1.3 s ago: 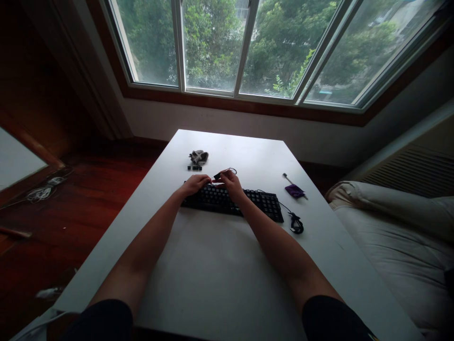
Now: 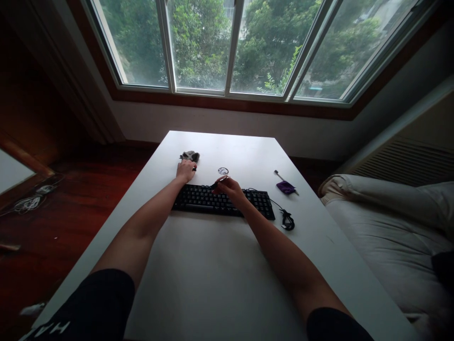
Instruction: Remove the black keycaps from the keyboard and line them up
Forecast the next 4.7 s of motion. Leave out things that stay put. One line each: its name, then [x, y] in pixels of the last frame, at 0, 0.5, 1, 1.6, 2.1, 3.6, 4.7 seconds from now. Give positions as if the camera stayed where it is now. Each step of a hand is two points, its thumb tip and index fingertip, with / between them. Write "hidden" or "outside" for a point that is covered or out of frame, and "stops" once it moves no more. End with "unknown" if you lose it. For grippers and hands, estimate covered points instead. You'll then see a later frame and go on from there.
wire keycap puller with dark handle: [217, 183] [217, 184] [220, 181] [212, 174] [208, 174] [204, 179] [209, 182]
left hand: [195, 171]/[197, 169] [196, 171]/[198, 168] [197, 170]/[198, 168] [200, 179]/[202, 179] [200, 178]/[204, 179] [198, 187]/[200, 185] [203, 186]/[205, 184]
right hand: [218, 184]/[217, 182] [218, 184]/[217, 182] [221, 180]/[221, 179] [212, 172]/[210, 170] [205, 175]/[205, 170] [203, 181]/[203, 181] [209, 179]/[209, 179]

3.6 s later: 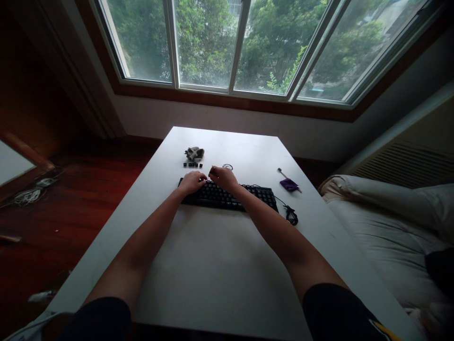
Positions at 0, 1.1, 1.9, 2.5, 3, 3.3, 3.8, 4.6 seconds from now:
wire keycap puller with dark handle: [212, 173] [218, 176] [221, 176] [232, 183] [233, 181] [233, 180] [241, 179] [217, 169]
black keycap: hidden [211, 178] [216, 180] [208, 168] stops
left hand: [205, 182]/[207, 180] [210, 181]/[212, 178] [213, 180]/[217, 184] [210, 172]/[210, 170] [210, 167]/[210, 167] [210, 166]/[211, 163] [217, 189]/[214, 182] [215, 189]/[212, 182]
right hand: [211, 176]/[210, 175] [217, 173]/[217, 174] [222, 178]/[220, 178] [232, 185]/[229, 184] [233, 183]/[231, 182] [233, 182]/[231, 182] [242, 174]/[242, 177] [217, 171]/[217, 171]

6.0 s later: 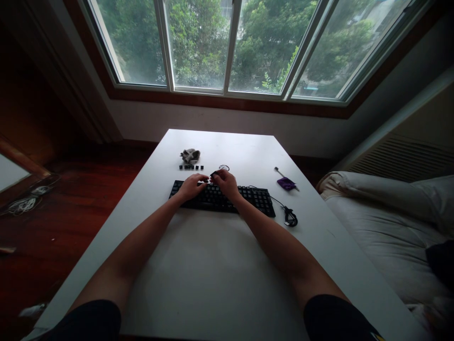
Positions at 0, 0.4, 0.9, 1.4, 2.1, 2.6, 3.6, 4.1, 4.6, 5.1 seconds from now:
wire keycap puller with dark handle: [214, 175] [215, 176] [215, 177] [218, 177] [221, 183] [224, 181] [223, 173] stops
black keycap: [209, 181] [208, 179] [209, 182] [211, 184] [207, 171] stops
left hand: [207, 184]/[209, 179] [208, 182]/[208, 177] [207, 183]/[212, 180] [207, 181]/[213, 184] [209, 169]/[209, 168] [209, 167]/[210, 166] [205, 167]/[208, 165] [209, 169]/[210, 167] stops
right hand: [214, 175]/[215, 175] [217, 175]/[216, 174] [215, 179]/[214, 177] [218, 179]/[217, 177] [221, 184]/[218, 182] [225, 184]/[222, 182] [222, 174]/[221, 174] stops

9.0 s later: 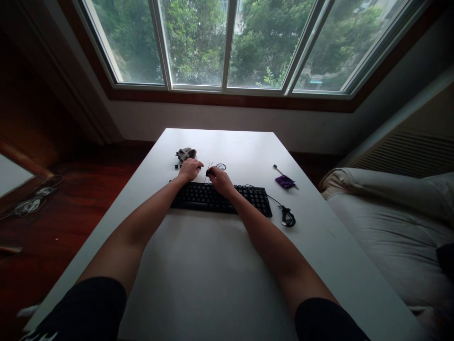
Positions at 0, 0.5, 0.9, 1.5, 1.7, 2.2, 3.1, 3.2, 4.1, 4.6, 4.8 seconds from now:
wire keycap puller with dark handle: [209, 171] [208, 174] [209, 175] [214, 174] [214, 174] [215, 172] [222, 166] [223, 166] [219, 169] [217, 173] [214, 174]
black keycap: hidden hidden hidden [208, 180] [208, 179] [209, 174] [205, 165] stops
left hand: [199, 169]/[204, 167] [201, 183]/[205, 183] [204, 185]/[207, 183] [207, 181]/[209, 179] [207, 178]/[210, 177] [206, 173]/[211, 175] [205, 166]/[207, 164] [205, 166]/[207, 165] [206, 166]/[206, 164] [210, 168]/[213, 168] [211, 171]/[212, 173]
right hand: [210, 175]/[207, 173] [208, 179]/[205, 176] [207, 174]/[209, 177] [213, 168]/[214, 173] [212, 168]/[214, 172] [215, 166]/[216, 170] [223, 159]/[223, 164] [224, 159]/[223, 164] [218, 165]/[218, 167] [214, 171]/[215, 173] [211, 176]/[210, 177]

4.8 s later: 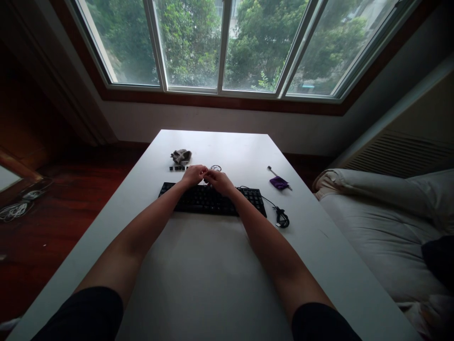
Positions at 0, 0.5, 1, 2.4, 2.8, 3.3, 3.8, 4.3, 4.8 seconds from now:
wire keycap puller with dark handle: [209, 176] [211, 175] [214, 174] [215, 171] [212, 173] [216, 169] [227, 164] stops
black keycap: hidden hidden [209, 182] [210, 179] [208, 179] [209, 179] [205, 167] stops
left hand: [206, 173]/[207, 175] [203, 181]/[207, 181] [206, 185]/[209, 183] [208, 178]/[212, 182] [208, 180]/[211, 183] [206, 178]/[211, 180] [205, 170]/[207, 166] stops
right hand: [205, 178]/[204, 179] [210, 175]/[211, 177] [213, 171]/[215, 172] [215, 165]/[217, 169] [211, 169]/[213, 171] [215, 164]/[218, 168] [228, 158]/[228, 162] stops

